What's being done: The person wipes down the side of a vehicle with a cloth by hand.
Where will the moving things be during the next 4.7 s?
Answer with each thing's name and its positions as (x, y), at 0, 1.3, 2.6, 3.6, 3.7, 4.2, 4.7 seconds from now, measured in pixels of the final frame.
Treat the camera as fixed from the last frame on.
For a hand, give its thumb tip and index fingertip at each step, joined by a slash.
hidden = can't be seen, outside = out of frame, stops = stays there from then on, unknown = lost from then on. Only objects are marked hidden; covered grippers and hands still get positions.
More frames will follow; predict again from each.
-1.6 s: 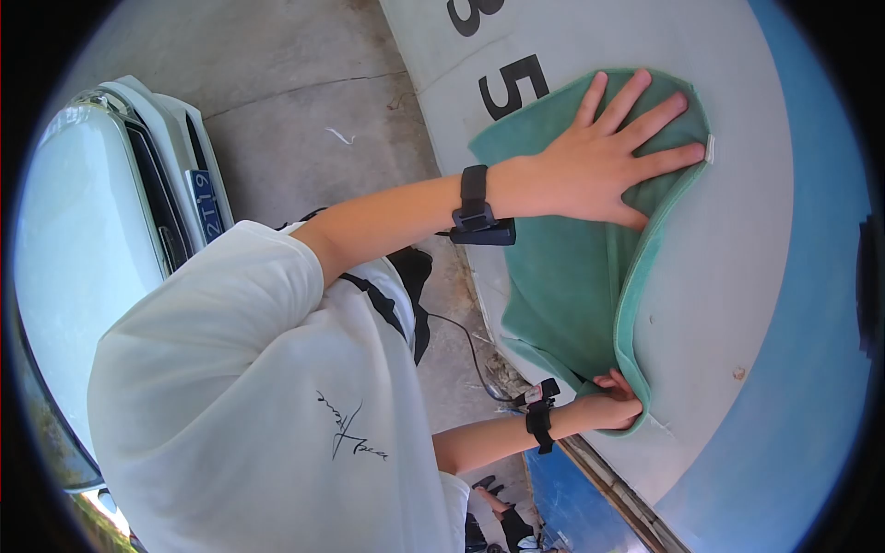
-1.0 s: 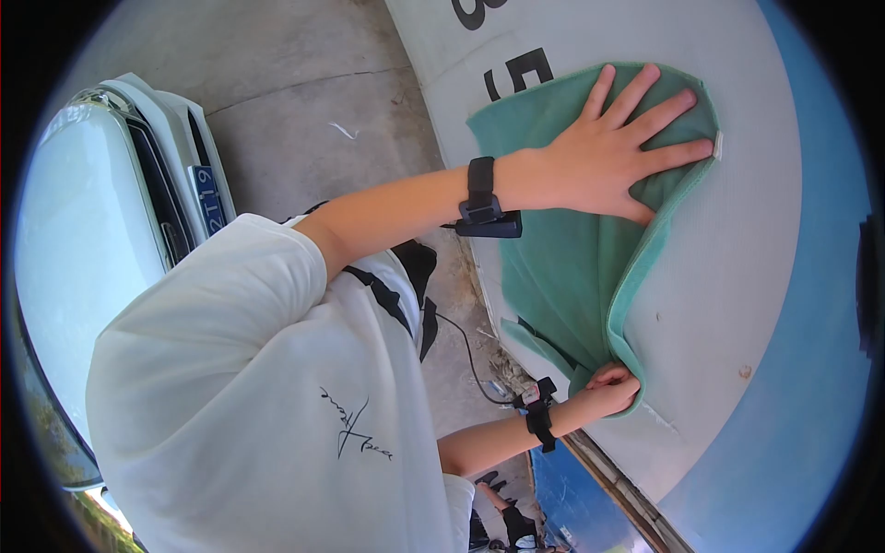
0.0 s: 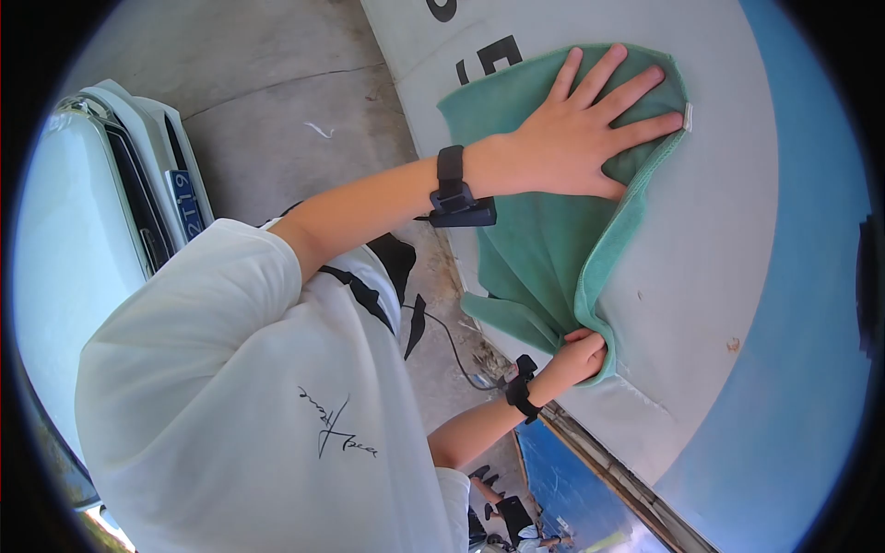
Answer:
green microfiber cloth: (556, 224) (550, 220) (566, 230) (525, 197) (518, 192) (539, 200) (528, 203)
left hand: (621, 195)/(676, 134) (622, 197)/(676, 132) (621, 178)/(662, 112) (572, 136)/(593, 57) (571, 135)/(598, 56) (577, 129)/(598, 37) (581, 149)/(627, 69)
right hand: (597, 333)/(570, 340) (581, 322)/(547, 327) (660, 343)/(626, 331) (589, 294)/(550, 291) (576, 286)/(538, 284) (598, 297)/(560, 291) (571, 288)/(536, 283)

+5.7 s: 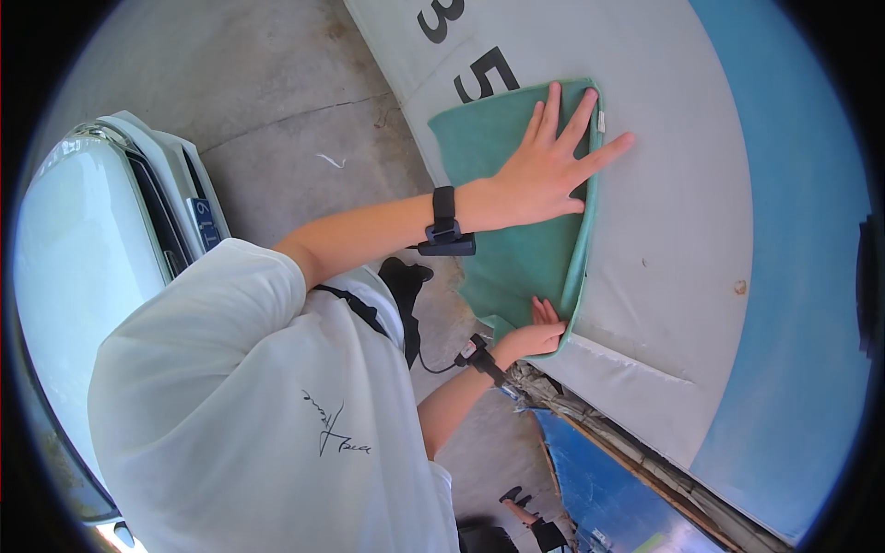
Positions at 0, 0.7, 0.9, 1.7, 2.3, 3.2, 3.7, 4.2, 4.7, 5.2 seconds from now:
green microfiber cloth: (528, 238) (559, 281) (584, 290) (609, 327) (609, 357) (616, 363) (621, 351) (635, 338) (642, 356) (679, 393)
left hand: (576, 203)/(631, 143) (607, 263)/(660, 195) (632, 269)/(683, 194) (641, 231)/(661, 198) (631, 281)/(676, 246) (643, 309)/(692, 288) (642, 290)/(698, 258) (664, 271)/(731, 229) (666, 273)/(734, 236) (670, 285)/(744, 238)
right hand: (567, 323)/(544, 303) (617, 392)/(593, 370) (632, 405)/(610, 385) (632, 401)/(617, 389) (634, 407)/(620, 398) (636, 414)/(619, 407) (644, 410)/(631, 403) (643, 401)/(628, 390) (636, 423)/(647, 388) (644, 503)/(712, 417)

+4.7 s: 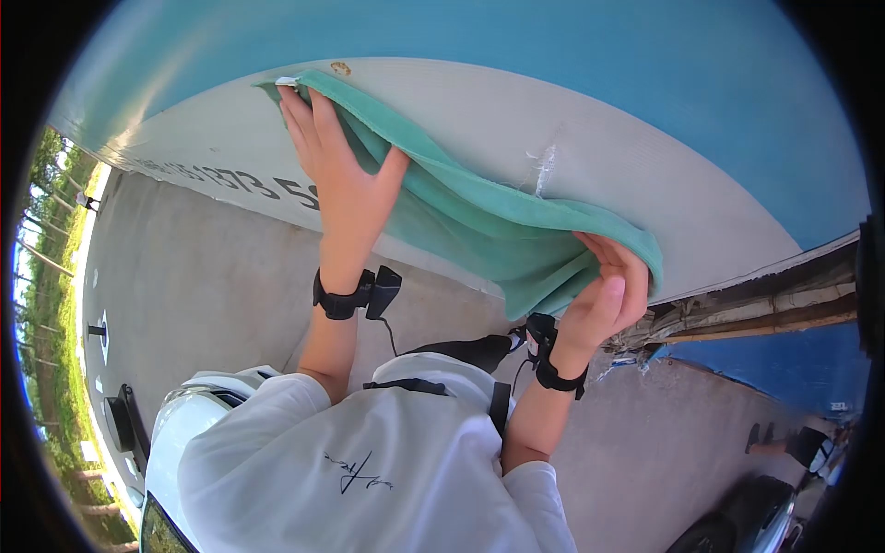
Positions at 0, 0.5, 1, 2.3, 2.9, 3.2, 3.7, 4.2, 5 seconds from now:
green microfiber cloth: (467, 214) (519, 186) (507, 185) (495, 220) (498, 186) (483, 179) (462, 210) (462, 203) (498, 216)
left hand: (413, 138)/(317, 75) (436, 134)/(321, 61) (439, 139)/(323, 64) (413, 117)/(311, 61) unknown
right hand: (621, 280)/(610, 226) (679, 412)/(646, 131) (494, 402)/(576, 234) (478, 331)/(523, 232) (474, 314)/(502, 244) (465, 303)/(489, 247) (451, 263)/(469, 234) (527, 223)/(530, 190) (647, 266)/(619, 267)

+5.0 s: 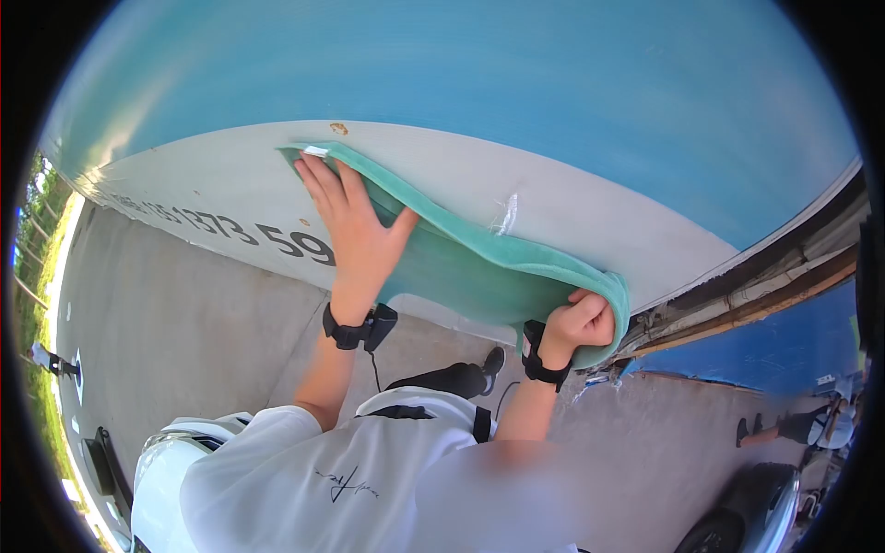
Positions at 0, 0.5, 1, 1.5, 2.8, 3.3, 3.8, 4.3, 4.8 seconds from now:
green microfiber cloth: (470, 259) (454, 252) (447, 248) (445, 248) (447, 271) (458, 266) (455, 269) (437, 272) (410, 266)
left hand: (421, 201)/(336, 146) (407, 181)/(313, 124) (401, 178)/(310, 118) (386, 171)/(296, 118) (416, 209)/(328, 161) (418, 197)/(324, 145) (412, 195)/(325, 144) (402, 206)/(324, 157) (378, 202)/(297, 164)
right hand: (602, 287)/(578, 292) (572, 287)/(557, 280) (603, 275)/(580, 264) (582, 274)/(560, 264) (570, 283)/(550, 280) (579, 281)/(559, 275) (578, 274)/(559, 267) (553, 286)/(535, 284) (536, 288)/(516, 284)

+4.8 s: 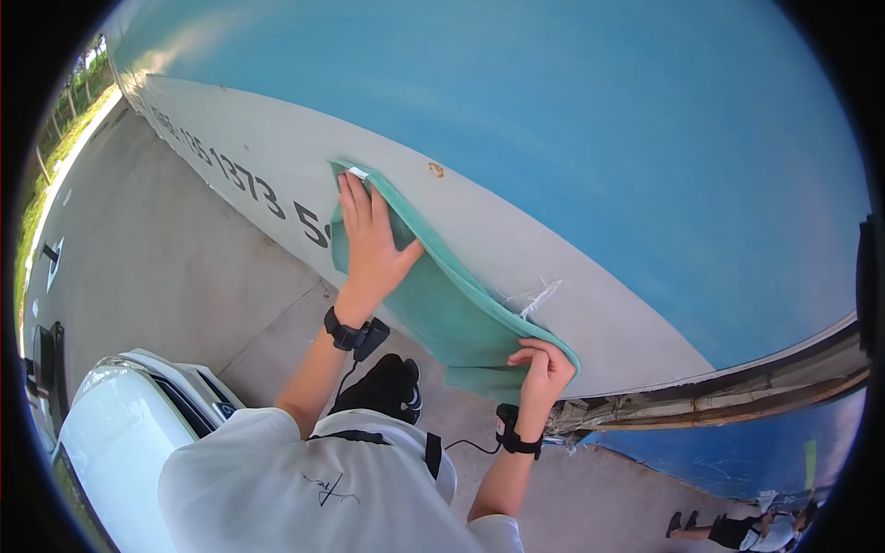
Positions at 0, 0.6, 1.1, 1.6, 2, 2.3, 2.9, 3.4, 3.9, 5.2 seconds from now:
green microfiber cloth: (442, 301) (418, 265) (437, 261) (445, 268) (477, 239) (453, 286) (459, 286) (458, 293) (463, 301) (467, 293)
left hand: (432, 235)/(372, 173) (416, 220)/(369, 165) (419, 218)/(367, 156) (412, 202)/(347, 146) (421, 154)/(338, 104) (425, 207)/(370, 165) (439, 201)/(382, 154) (443, 220)/(391, 170) unknown
right hand: (539, 350)/(524, 342) (534, 336)/(521, 325) (559, 345)/(547, 335) (587, 364)/(602, 356) (627, 311)/(673, 312) (548, 340)/(583, 333) (540, 341)/(571, 333) (552, 338)/(588, 338) (556, 330)/(595, 333) (560, 344)/(602, 344)

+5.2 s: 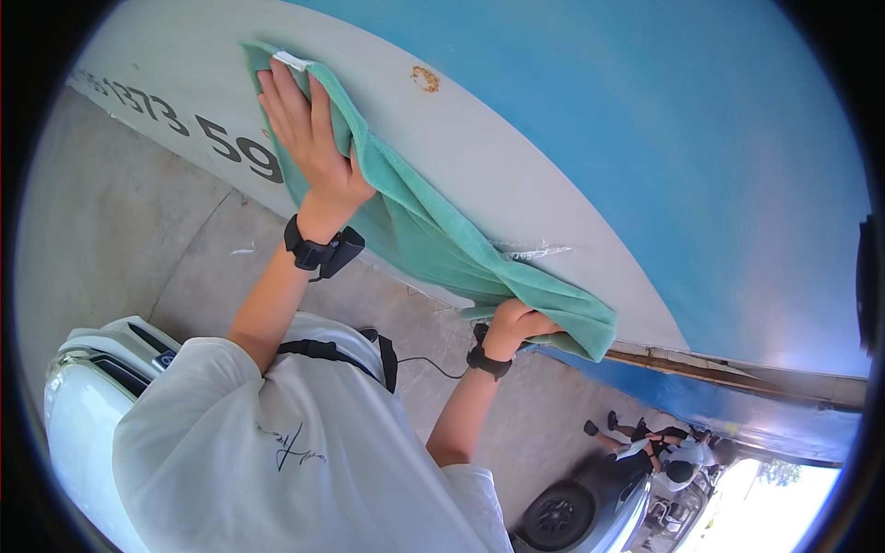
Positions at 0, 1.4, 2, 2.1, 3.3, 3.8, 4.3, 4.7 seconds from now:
green microfiber cloth: (422, 228) (426, 235) (417, 237) (413, 236) (401, 235) (400, 241) (408, 237) (422, 246)
left hand: (375, 136)/(315, 65) (370, 137)/(327, 70) (399, 145)/(317, 77) (399, 146)/(317, 78) (381, 138)/(322, 75) (371, 143)/(324, 72) stops
right hand: (523, 280)/(571, 286) (533, 281)/(578, 287) (522, 266)/(570, 269) (513, 264)/(556, 264) (468, 257)/(489, 237) (483, 253)/(513, 233) (498, 255)/(532, 239) (540, 254)/(575, 234)

